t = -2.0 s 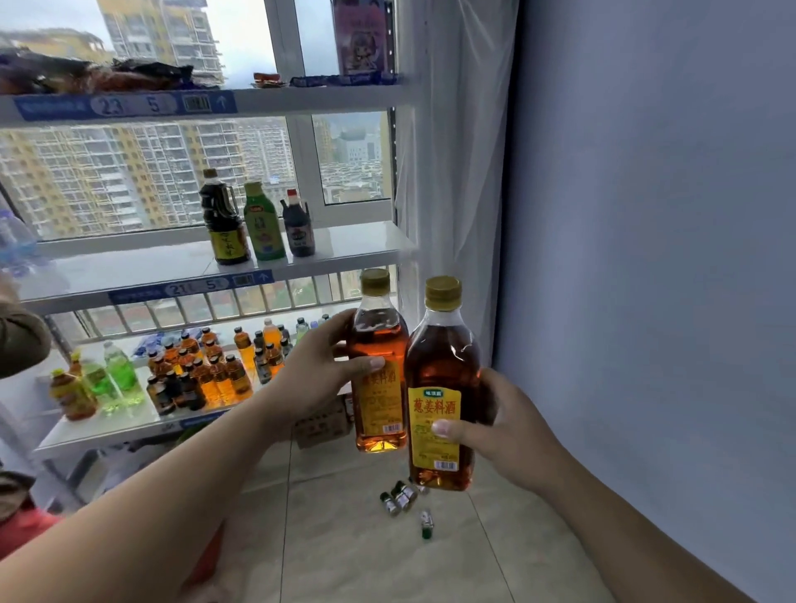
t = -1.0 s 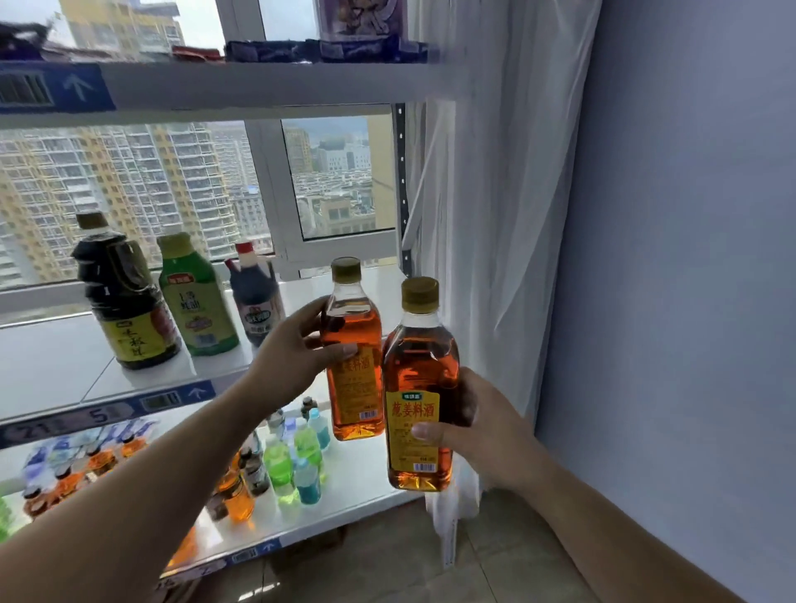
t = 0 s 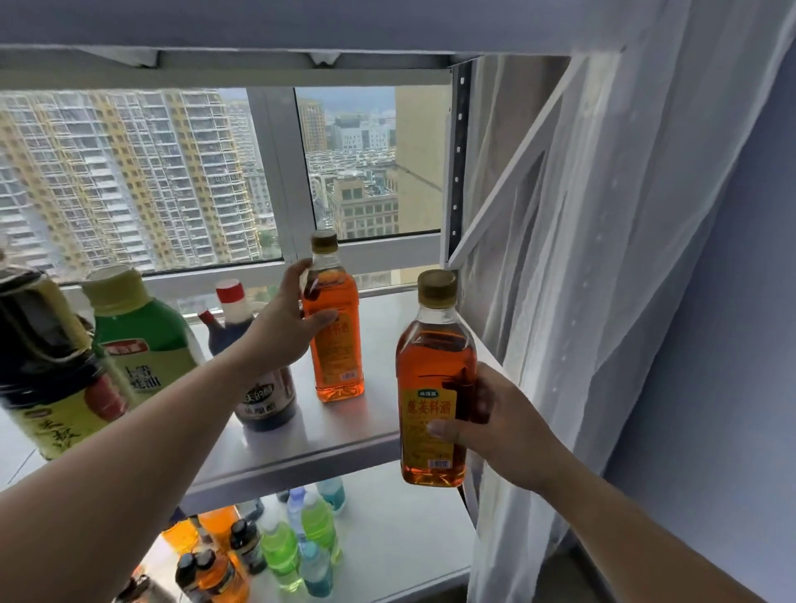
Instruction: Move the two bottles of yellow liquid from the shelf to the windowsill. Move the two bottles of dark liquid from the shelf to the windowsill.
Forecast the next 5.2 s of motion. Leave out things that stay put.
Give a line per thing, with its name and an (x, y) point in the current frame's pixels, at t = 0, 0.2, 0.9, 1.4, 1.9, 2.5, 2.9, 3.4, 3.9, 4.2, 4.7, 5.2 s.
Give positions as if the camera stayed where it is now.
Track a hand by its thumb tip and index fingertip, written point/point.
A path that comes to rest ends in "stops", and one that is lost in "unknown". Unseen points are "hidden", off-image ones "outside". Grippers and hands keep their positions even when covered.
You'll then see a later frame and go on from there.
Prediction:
yellow cooking wine bottle with gold cap: (333, 324) (329, 317) (259, 286) (259, 286) (259, 286) (259, 286) (259, 286) hidden hidden hidden hidden hidden
yellow cooking wine bottle with gold cap: (435, 389) (419, 384) (346, 358) (337, 348) (323, 349) (316, 347) (313, 349) (313, 349) (313, 349) (313, 349) hidden hidden
left hand: (332, 311)/(317, 262) (331, 305)/(313, 256) (257, 292)/(276, 269) (221, 320)/(253, 301) (211, 332)/(244, 317) (208, 343)/(238, 330) (287, 393)/(301, 388) (398, 526)/(406, 507) outside unknown
right hand: (429, 419)/(435, 375) (412, 411)/(419, 370) (338, 377)/(350, 343) (324, 354)/(333, 327) (326, 330)/(322, 320) (324, 328)/(316, 326) (364, 373)/(379, 345) (502, 541)/(503, 483) unknown

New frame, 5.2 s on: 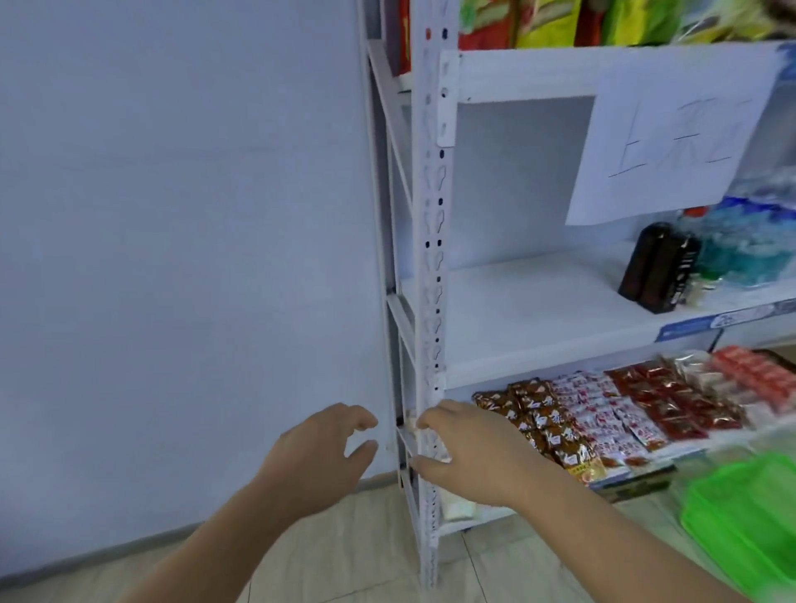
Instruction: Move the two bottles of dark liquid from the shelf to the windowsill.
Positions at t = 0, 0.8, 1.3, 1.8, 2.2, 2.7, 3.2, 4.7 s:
dark slim bottle with red cap: (672, 266) (672, 266) (672, 266) (673, 264) (643, 272) (593, 290) (437, 394) outside
dark slim bottle with red cap: (643, 260) (643, 260) (643, 260) (643, 260) (650, 257) (598, 280) (492, 357) outside
left hand: (373, 434)/(374, 417) (568, 327)/(568, 323) (677, 263)/(652, 247) (693, 261)/(669, 246) (659, 267)/(641, 251) (602, 285)/(592, 259) (443, 392)/(422, 356) outside
right hand: (410, 456)/(415, 421) (600, 326)/(599, 313) (712, 261)/(709, 257) (704, 246)/(696, 237) (654, 254)/(650, 235) (603, 279)/(593, 258) (506, 360)/(479, 328) outside

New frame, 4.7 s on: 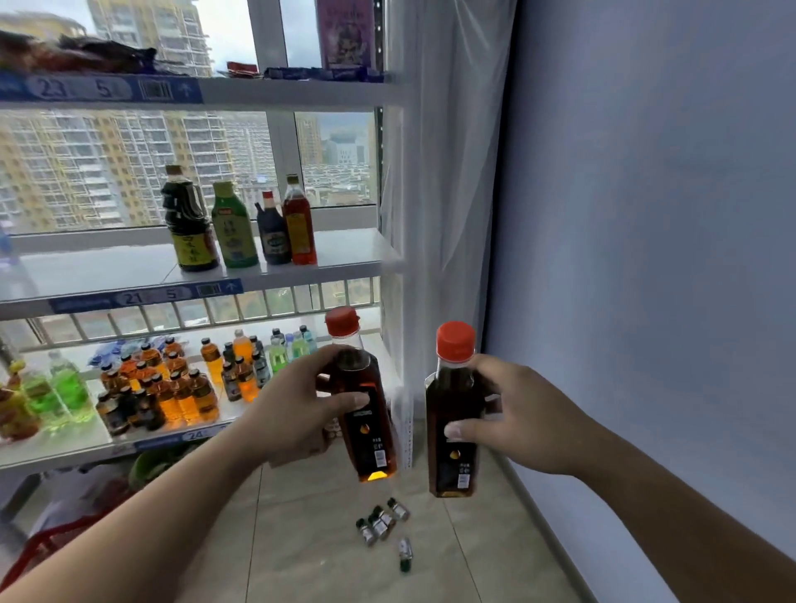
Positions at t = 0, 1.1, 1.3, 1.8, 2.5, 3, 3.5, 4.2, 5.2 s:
dark slim bottle with red cap: (362, 404) (331, 197) (332, 193) (334, 196) (330, 205) (316, 198) stops
dark slim bottle with red cap: (453, 419) (368, 235) (366, 232) (359, 221) (357, 226) (344, 222) (333, 220) (326, 224) (327, 225)
left hand: (365, 394)/(362, 355) (335, 201)/(330, 184) (334, 196)/(330, 181) (336, 201)/(332, 189) (331, 207)/(323, 195) (319, 186)/(320, 183) (318, 176)/(317, 175) (294, 158)/(298, 163) (308, 185)/(309, 182)
right hand: (444, 429)/(438, 375) (364, 234)/(365, 216) (362, 231)/(362, 214) (356, 221)/(356, 208) (354, 227)/(355, 212) (341, 223)/(341, 208) (330, 221)/(330, 206) (324, 223)/(322, 210) (331, 225)/(340, 210)

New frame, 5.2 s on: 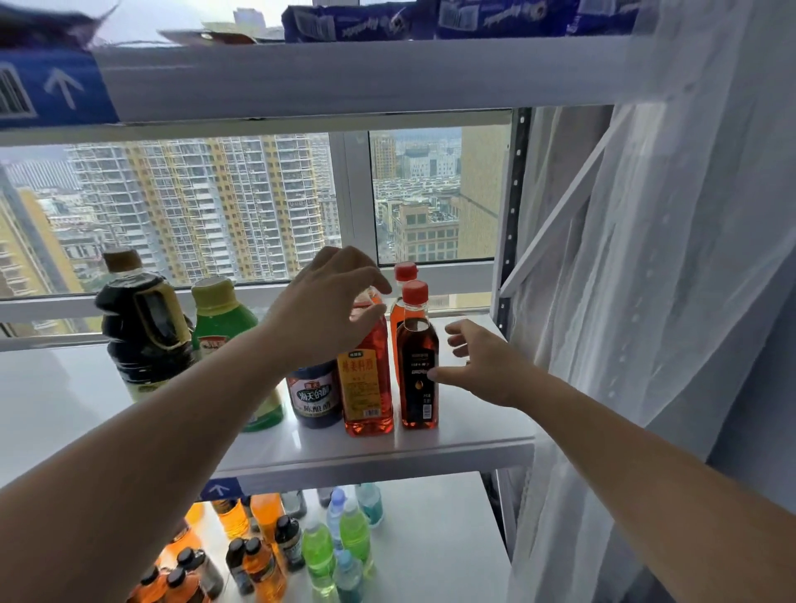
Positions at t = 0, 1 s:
left hand: (385, 306)/(387, 291) outside/(515, 597)
right hand: (428, 373)/(446, 328) outside

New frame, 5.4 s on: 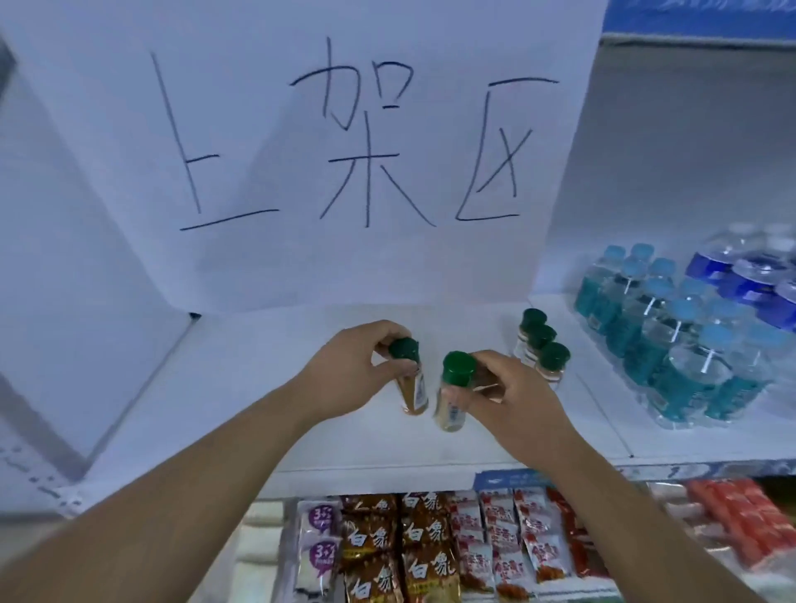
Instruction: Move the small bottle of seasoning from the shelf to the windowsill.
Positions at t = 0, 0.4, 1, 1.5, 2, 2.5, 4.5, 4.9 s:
green-capped jar of brown seasoning: (409, 377) (122, 424) outside outside outside outside hidden hidden
green-capped jar of pale seasoning: (454, 392) (169, 437) outside outside outside outside outside outside
left hand: (413, 360)/(412, 343) (113, 405)/(116, 382) outside outside outside unknown
right hand: (446, 387)/(453, 374) (149, 438)/(153, 416) outside outside outside outside outside outside

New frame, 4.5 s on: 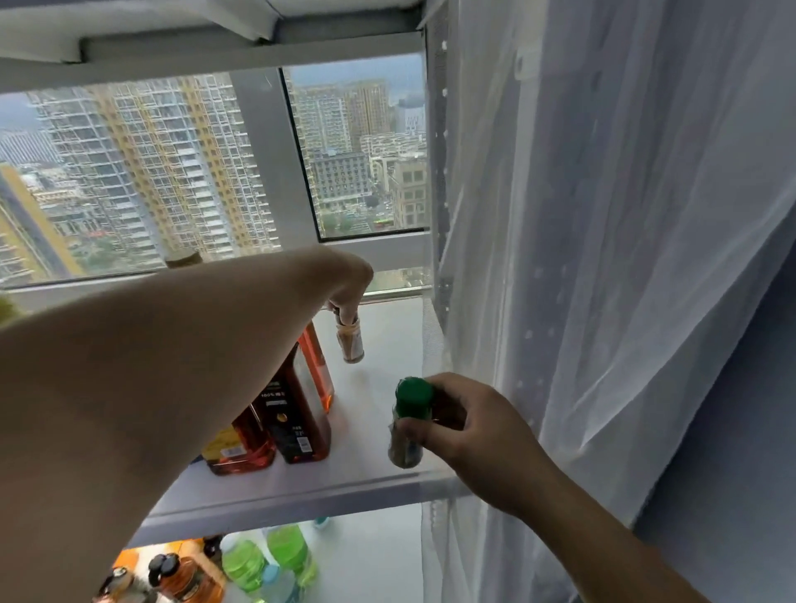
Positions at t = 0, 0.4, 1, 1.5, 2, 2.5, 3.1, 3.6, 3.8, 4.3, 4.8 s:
green-capped jar of pale seasoning: (409, 423) (403, 420) (378, 394) (363, 364) stops
left hand: (345, 324)/(341, 308) (354, 326)/(342, 311) (382, 274)/(379, 252) (324, 240)/(334, 231) (278, 259)/(288, 255) (269, 294)/(281, 279) (423, 525)/(426, 500) outside unknown
right hand: (402, 423)/(407, 398) (394, 419)/(400, 392) (367, 389)/(374, 370) (355, 361)/(365, 347) (353, 353)/(361, 341) (373, 364)/(389, 350) (482, 528)/(481, 488) outside unknown

